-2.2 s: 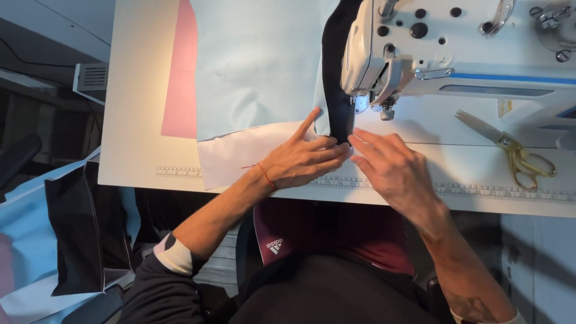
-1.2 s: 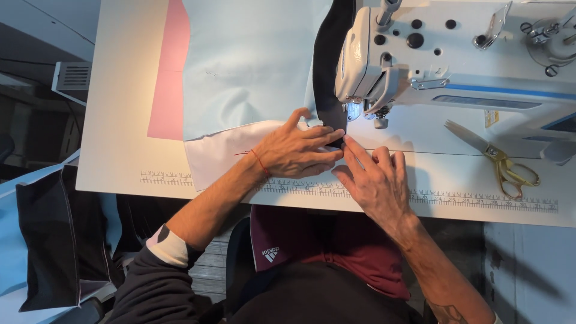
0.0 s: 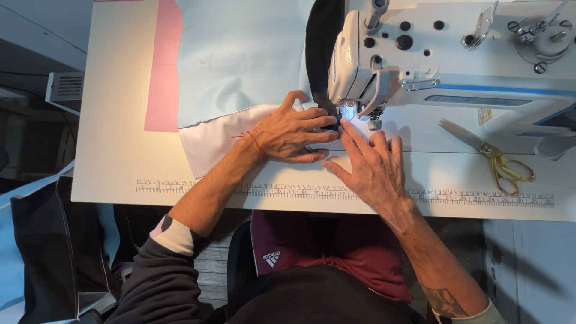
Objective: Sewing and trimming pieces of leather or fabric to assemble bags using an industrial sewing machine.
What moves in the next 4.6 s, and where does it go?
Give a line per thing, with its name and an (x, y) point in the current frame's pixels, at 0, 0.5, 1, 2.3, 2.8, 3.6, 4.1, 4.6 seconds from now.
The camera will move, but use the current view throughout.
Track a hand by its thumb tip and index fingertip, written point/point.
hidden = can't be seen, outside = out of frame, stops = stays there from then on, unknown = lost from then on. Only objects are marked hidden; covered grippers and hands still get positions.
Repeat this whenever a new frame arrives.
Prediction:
light blue, white, pink and black bag: (239, 67) (241, 55) (241, 49) (243, 46) (239, 43) (211, 112) (233, 215) (248, 209)
left hand: (327, 156)/(331, 137) (325, 145)/(330, 126) (323, 139)/(332, 120) (334, 148)/(327, 122) (331, 147)/(325, 121) (209, 233)/(188, 194) outside (311, 141)/(315, 141)
right hand: (325, 168)/(348, 136) (325, 157)/(347, 121) (342, 166)/(360, 129) (376, 121)/(375, 114) (372, 125)/(375, 111) (337, 261)/(326, 250) (362, 226)/(352, 229) (366, 238)/(358, 243)

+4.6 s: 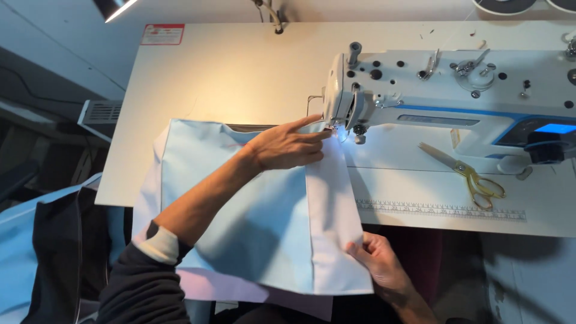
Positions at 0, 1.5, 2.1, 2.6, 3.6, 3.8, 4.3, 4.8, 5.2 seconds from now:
light blue, white, pink and black bag: (248, 207) (231, 188) (226, 180) (229, 174) (229, 168) (228, 170) (227, 172) (229, 163) (232, 162)
left hand: (307, 150)/(311, 151) (319, 191)/(331, 149) (323, 189)/(331, 152) (325, 192)/(336, 150) (324, 186)/(334, 146) (325, 185)/(331, 145) (327, 184)/(330, 142) (326, 177)/(331, 133) (330, 176)/(328, 133)
right hand: (353, 243)/(346, 250) (307, 247)/(320, 236) (313, 249)/(307, 242) (315, 250)/(310, 245) (316, 244)/(316, 248) (318, 243)/(318, 249) (322, 239)/(319, 247) (324, 239)/(322, 244) (328, 236)/(324, 243)

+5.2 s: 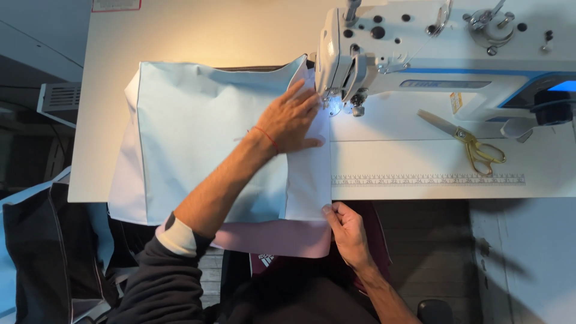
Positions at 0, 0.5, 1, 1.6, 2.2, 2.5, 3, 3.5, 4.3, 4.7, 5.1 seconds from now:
light blue, white, pink and black bag: (216, 142) (215, 144) (214, 133) (217, 121) (213, 120) (219, 120) (216, 119) (213, 119) (216, 105) (209, 102) (209, 98)
left hand: (323, 148)/(317, 102) (322, 129)/(315, 93) (325, 119)/(319, 87) (329, 129)/(323, 85) (304, 188)/(314, 177) (308, 193)/(319, 182) (320, 153)/(310, 118) (317, 154)/(316, 104) (317, 140)/(313, 94) (305, 133)/(310, 108) (304, 147)/(310, 105)
right hand: (325, 210)/(322, 217) (323, 209)/(320, 216) (325, 209)/(320, 217) (323, 208)/(316, 209) (323, 211)/(314, 204) (327, 207)/(333, 192) (324, 210)/(326, 191) (323, 211)/(320, 188) (322, 181)/(320, 167) (329, 178)/(320, 164) (322, 182)/(319, 169)

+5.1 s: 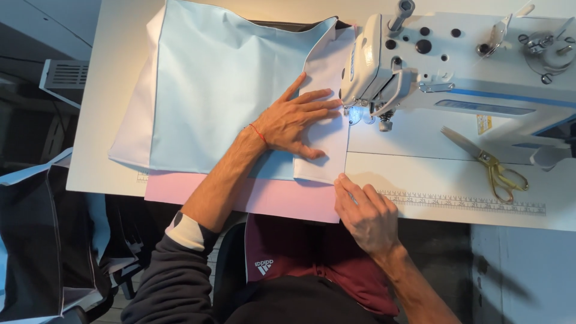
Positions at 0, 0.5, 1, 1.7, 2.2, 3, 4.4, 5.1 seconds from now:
light blue, white, pink and black bag: (230, 97) (234, 92) (236, 81) (234, 85) (235, 81) (236, 72) (242, 52) (240, 52)
left hand: (324, 157)/(334, 113) (325, 150)/(337, 106) (326, 137)/(336, 97) (327, 175)/(337, 132) (327, 171)/(336, 137) (330, 146)/(335, 118) (339, 122)/(337, 95) (338, 115)/(338, 87)
right hand: (341, 196)/(339, 182) (336, 191)/(340, 174) (336, 182)/(342, 160) (344, 167)/(344, 161) (348, 177)/(346, 165) (337, 177)/(345, 154) (338, 155)/(350, 127) (400, 167)/(413, 147)

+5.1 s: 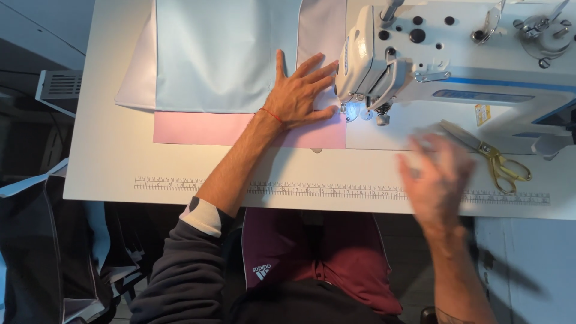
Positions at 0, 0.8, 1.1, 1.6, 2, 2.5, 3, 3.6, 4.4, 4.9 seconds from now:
light blue, white, pink and black bag: (231, 50) (229, 52) (226, 49) (218, 53) (208, 69) (155, 143) (92, 158) (121, 167) (108, 144) (168, 135)
gold-handled scissors: (488, 151) (488, 151) (488, 151) (488, 151) (484, 178) (488, 192) (240, 283) (221, 224) (330, 218) (382, 161)
left hand: (334, 110)/(332, 82) (333, 106)/(331, 76) (330, 107)/(328, 78) (316, 121)/(301, 71) (315, 135)/(285, 84) (269, 175)/(229, 133) (203, 174)/(193, 169) (185, 224)/(175, 218) (201, 120)/(154, 100) (142, 232)/(151, 237)
right hand: (398, 161)/(411, 140) (499, 176)/(511, 160) (487, 167)/(521, 149) (369, 133)/(372, 115) (486, 190)/(492, 174) (493, 202)/(500, 167) (302, 210)/(287, 232) (284, 189)/(275, 209) (350, 227)/(340, 216) unknown

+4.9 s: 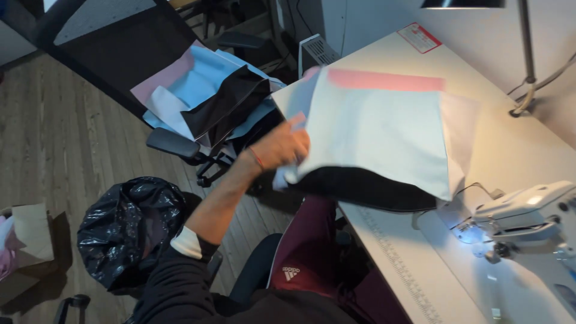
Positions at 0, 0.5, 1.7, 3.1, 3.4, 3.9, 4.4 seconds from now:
light blue, white, pink and black bag: (376, 135) (370, 124) (333, 115) (370, 121) (367, 125) (365, 114) (400, 139)
gold-handled scissors: (484, 314) outside (492, 308) stops
left hand: (298, 156)/(298, 163) (396, 187)/(395, 155) (314, 144)/(316, 135) (315, 137)/(311, 121) (310, 126)/(313, 109) (371, 174)/(363, 170) (369, 168)/(365, 172)

